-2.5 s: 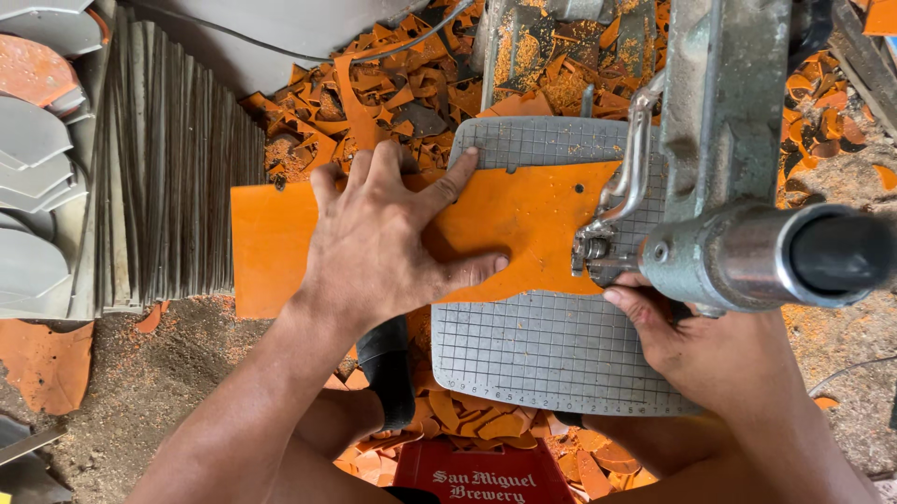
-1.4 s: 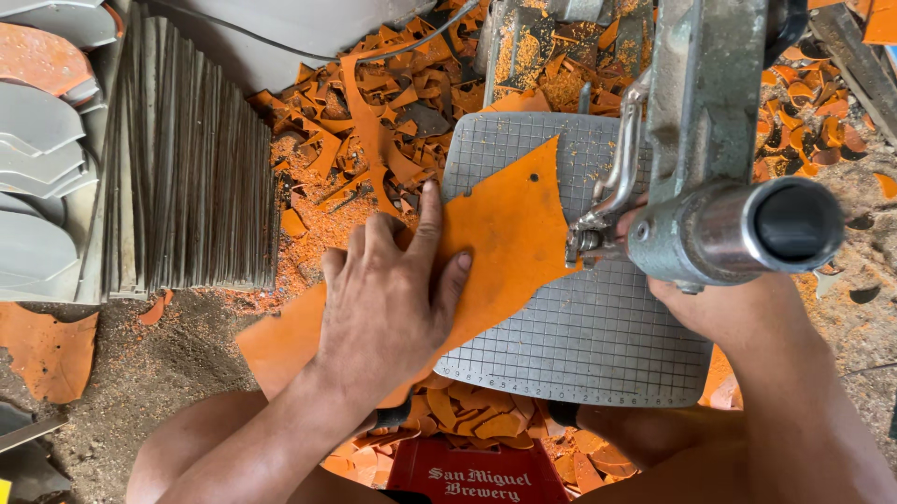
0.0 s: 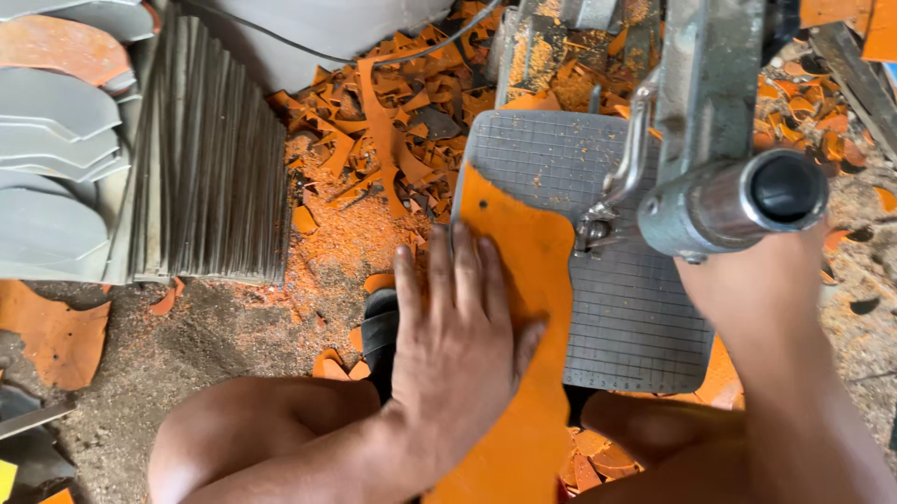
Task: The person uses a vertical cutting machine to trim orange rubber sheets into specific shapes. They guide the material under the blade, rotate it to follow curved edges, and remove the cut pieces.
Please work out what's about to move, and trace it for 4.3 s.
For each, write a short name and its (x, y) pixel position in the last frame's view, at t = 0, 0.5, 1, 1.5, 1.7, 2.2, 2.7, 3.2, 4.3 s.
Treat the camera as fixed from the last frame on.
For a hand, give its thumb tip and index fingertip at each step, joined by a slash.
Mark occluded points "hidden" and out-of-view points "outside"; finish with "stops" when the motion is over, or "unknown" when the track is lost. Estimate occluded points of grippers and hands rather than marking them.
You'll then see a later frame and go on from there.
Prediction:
orange rubber sheet: (516, 357) (651, 399) (646, 379) (624, 373) (618, 370) (616, 364) (627, 362) (644, 354) (664, 315)
left hand: (534, 316)/(482, 238) (506, 379)/(538, 350) (483, 336)/(523, 312) (467, 310)/(509, 295) (469, 310)/(512, 291) (475, 311)/(514, 288) (500, 320)/(525, 290) (500, 301)/(532, 275) (516, 290)/(536, 251)
right hand: (665, 183)/(678, 165) (690, 370)/(650, 302) (576, 448)/(607, 339) (550, 442)/(583, 339) (552, 435)/(583, 333) (556, 430)/(585, 326) (583, 416)/(596, 310) (598, 399)/(603, 295) (624, 366)/(651, 255)

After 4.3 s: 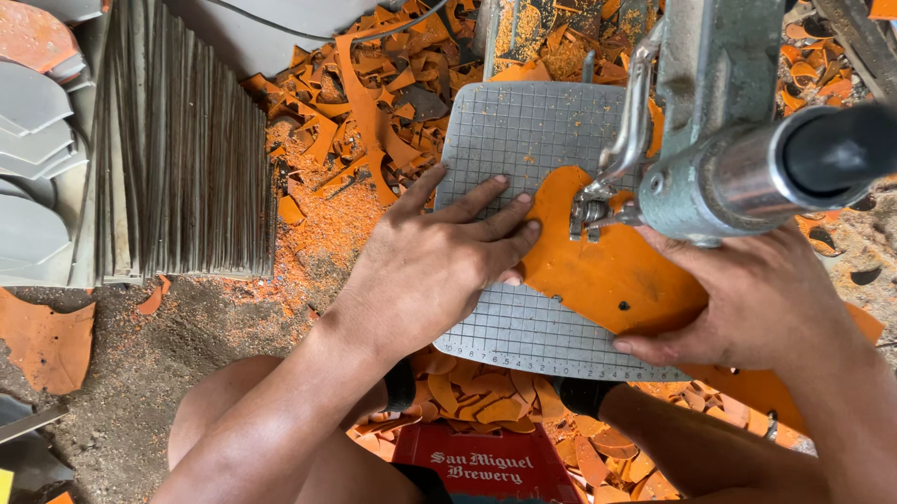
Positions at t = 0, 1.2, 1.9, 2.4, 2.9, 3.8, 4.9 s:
orange rubber sheet: (666, 297) (672, 229) (644, 148) (601, 125) (578, 123) (510, 94) (498, 126)
left hand: (509, 276)/(529, 235) (528, 261)/(527, 214) (549, 265)/(523, 217) (484, 274)/(507, 224) (484, 263)/(501, 224) (539, 293)/(525, 223) (551, 270)/(526, 210)
right hand: (624, 349)/(651, 233) (661, 284)/(692, 216) (716, 205)/(739, 171) (710, 163)/(732, 133) (676, 153)/(678, 123) (599, 330)/(622, 287) (606, 283)/(612, 249)

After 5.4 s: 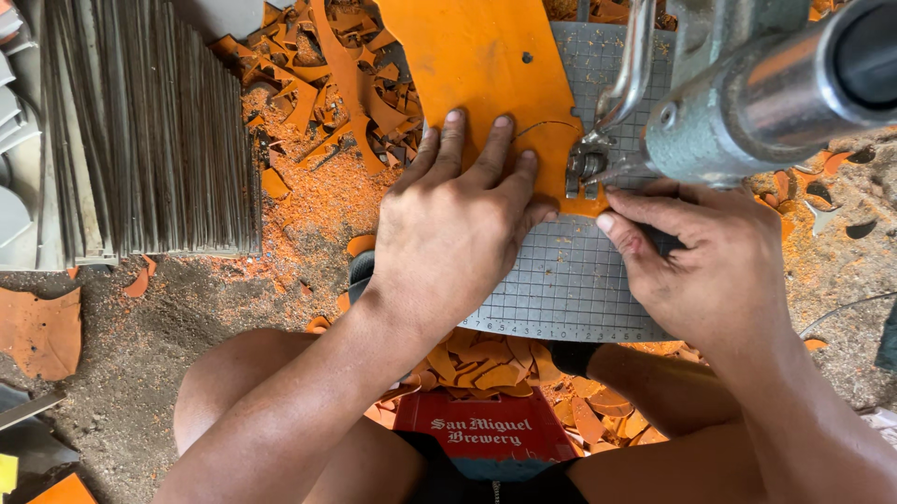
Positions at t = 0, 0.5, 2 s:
orange rubber sheet: (476, 67) (459, 63) (590, 33)
left hand: (549, 214)/(523, 161) (551, 195)/(521, 153) (557, 105)/(572, 60)
right hand: (607, 218)/(609, 187) (618, 185)/(618, 174) (696, 156)/(675, 127)

